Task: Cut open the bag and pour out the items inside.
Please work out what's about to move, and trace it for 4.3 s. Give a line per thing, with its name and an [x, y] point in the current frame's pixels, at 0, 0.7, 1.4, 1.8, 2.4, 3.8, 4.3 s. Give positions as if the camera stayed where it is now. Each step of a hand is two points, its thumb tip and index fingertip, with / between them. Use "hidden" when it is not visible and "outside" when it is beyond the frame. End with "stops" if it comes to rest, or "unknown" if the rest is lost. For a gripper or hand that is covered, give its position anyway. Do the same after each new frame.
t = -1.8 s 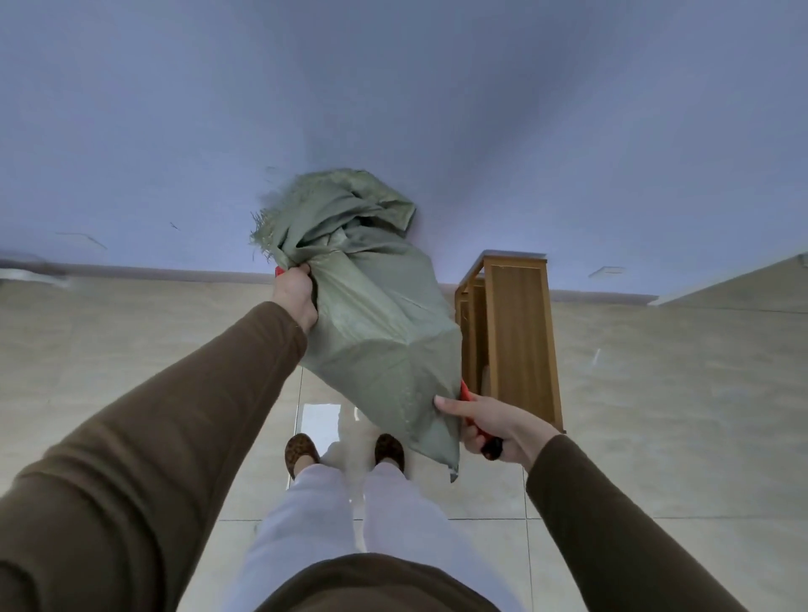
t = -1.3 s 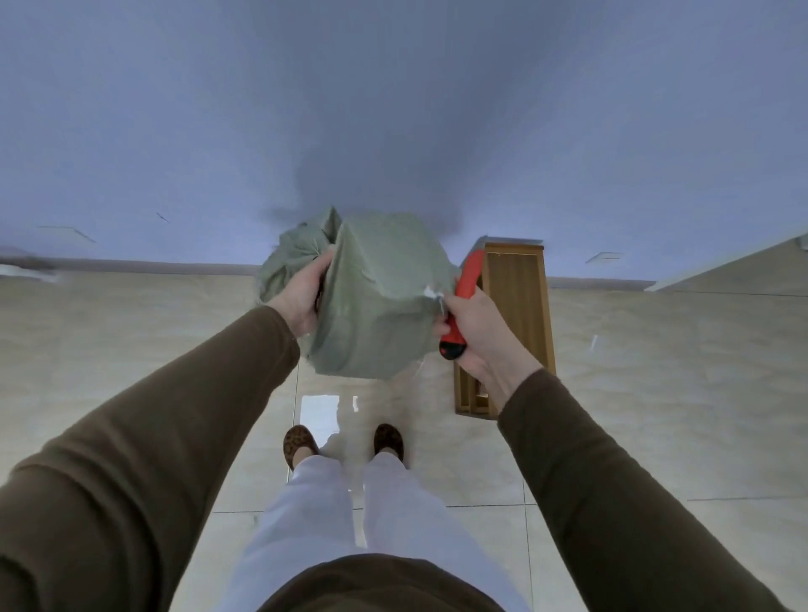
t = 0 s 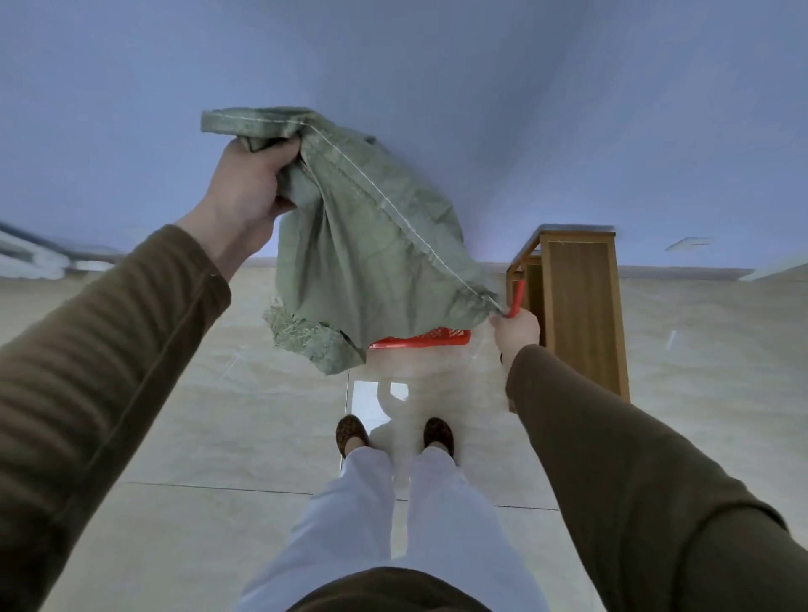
green woven sack: [360, 240] [392, 276] [381, 274] [376, 255] [365, 214] [374, 175] [356, 123]
red utility knife: [516, 303] [520, 219] [399, 184] [400, 146] [374, 55] outside outside
left hand: [304, 142]/[313, 131] [283, 243]/[289, 233] [334, 241]/[301, 217] [345, 198]/[355, 199] [320, 120]/[362, 129] [385, 145]/[311, 101] [351, 62]/[287, 18]
right hand: [496, 311]/[495, 310] [496, 217]/[499, 208] [373, 194]/[370, 192] [376, 153]/[377, 157] [346, 58]/[332, 42] [387, 10]/[373, 24] outside

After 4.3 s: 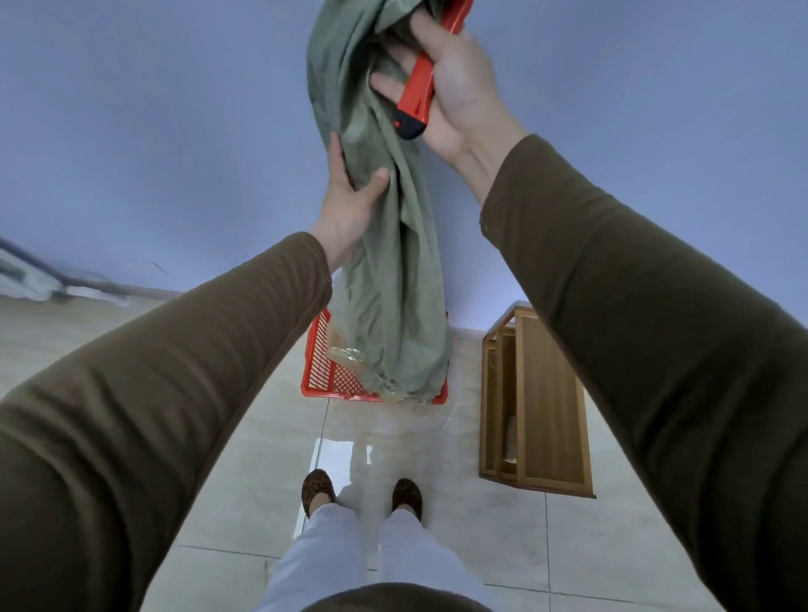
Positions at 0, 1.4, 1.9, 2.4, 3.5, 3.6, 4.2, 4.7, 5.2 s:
green woven sack: [385, 215] [385, 125] [392, 223] [397, 297] [451, 324] [451, 311] [445, 297] [436, 283] [470, 300]
red utility knife: [429, 61] outside outside outside [558, 128] [553, 133] [526, 174] [573, 170] [554, 195]
left hand: [388, 175]/[344, 138] outside outside [457, 76]/outside [460, 143]/[444, 123] [455, 127]/[447, 124] [471, 185]/[415, 67] [454, 168]/[428, 144] [474, 193]/[403, 71]
right hand: [405, 43]/[397, 31] outside outside outside/[426, 7] [502, 86]/[484, 103] [491, 129]/[493, 88] [470, 121]/[448, 139] [541, 118]/[533, 118] [487, 160]/[487, 156]

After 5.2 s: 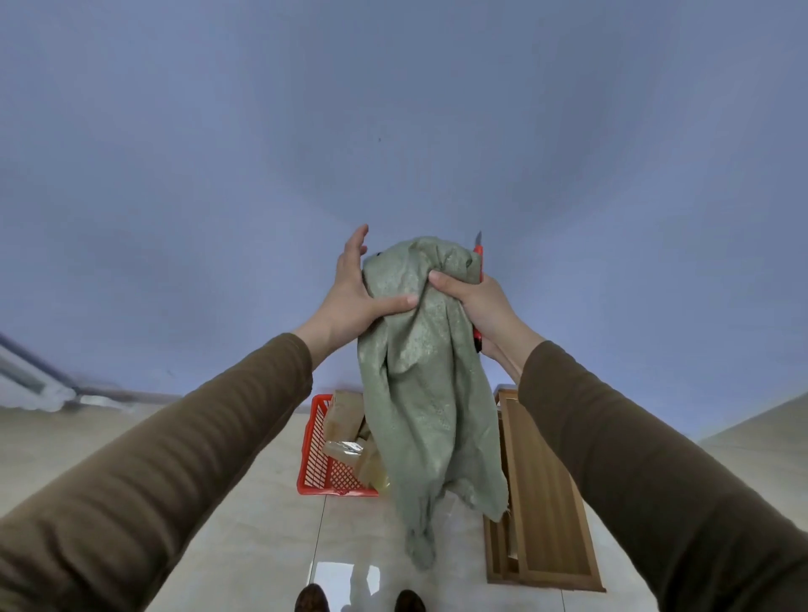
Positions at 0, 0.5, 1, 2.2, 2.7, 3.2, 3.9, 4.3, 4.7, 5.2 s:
green woven sack: [427, 376] [398, 376] [412, 366] [432, 404] [415, 386] [425, 371] [416, 370] [407, 350] [425, 331] [403, 323]
red utility knife: [478, 297] [482, 297] [480, 304] hidden [471, 302] [477, 315] [483, 310] [479, 312] [488, 299] [473, 327]
left hand: [419, 299]/[368, 226] [406, 302]/[395, 277] [417, 301]/[395, 265] [425, 314]/[374, 244] [408, 274]/[405, 284] [434, 327]/[380, 248] [440, 312]/[393, 260] [418, 318]/[379, 257] [425, 300]/[392, 261] [407, 305]/[370, 264]
right hand: [427, 277]/[431, 273] [436, 279]/[456, 270] [438, 291]/[446, 302] [428, 283]/[414, 292] [417, 320]/[450, 261] [429, 293]/[427, 290] [435, 294]/[460, 270] [452, 276]/[452, 282] [441, 287]/[454, 272] [445, 268]/[435, 297]

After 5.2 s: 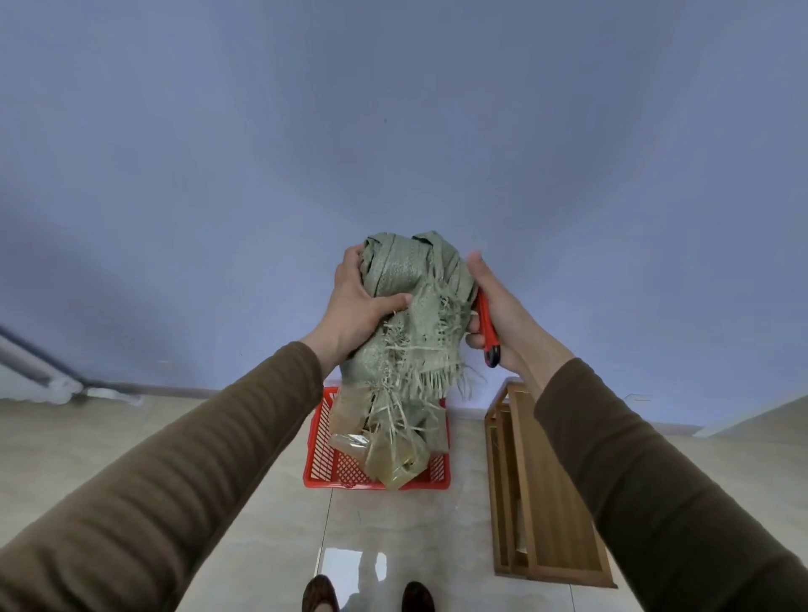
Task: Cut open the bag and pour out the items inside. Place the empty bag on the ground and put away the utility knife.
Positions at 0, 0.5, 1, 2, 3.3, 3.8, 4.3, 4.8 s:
green woven sack: [410, 318] [452, 315] [468, 305] [595, 399] outside outside [725, 438] [654, 451]
red utility knife: [485, 322] [511, 352] [532, 342] [654, 410] outside outside [767, 456] [686, 464]
left hand: [414, 299]/[374, 256] [456, 308]/[413, 279] [468, 298]/[452, 291] [612, 399]/[569, 374] outside/[798, 429] outside/[804, 438] [717, 442]/[690, 435] [645, 458]/[630, 447]
right hand: [455, 260]/[444, 290] [492, 303]/[488, 317] [484, 318]/[511, 297] [634, 446]/[667, 380] outside outside [739, 436]/[735, 438] [665, 452]/[669, 451]

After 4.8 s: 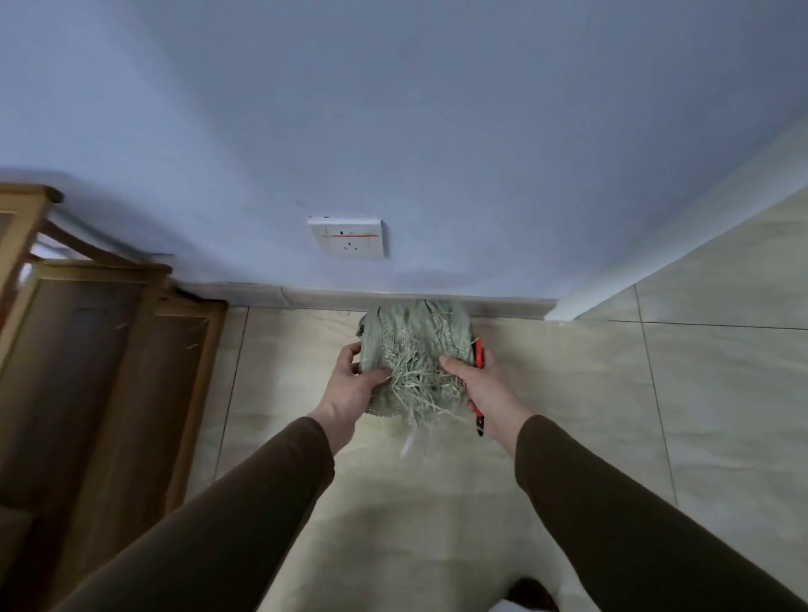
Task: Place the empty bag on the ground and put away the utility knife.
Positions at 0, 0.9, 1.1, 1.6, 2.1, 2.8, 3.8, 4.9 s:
red utility knife: [480, 382] [480, 372] [492, 379] [500, 412] hidden hidden hidden outside
left hand: [389, 373]/[373, 349] [398, 366]/[384, 344] [396, 374]/[372, 345] [377, 404]/[350, 362] unknown
right hand: [438, 359]/[459, 354] [444, 359]/[470, 350] [459, 363]/[482, 358] [487, 378]/[487, 377] unknown

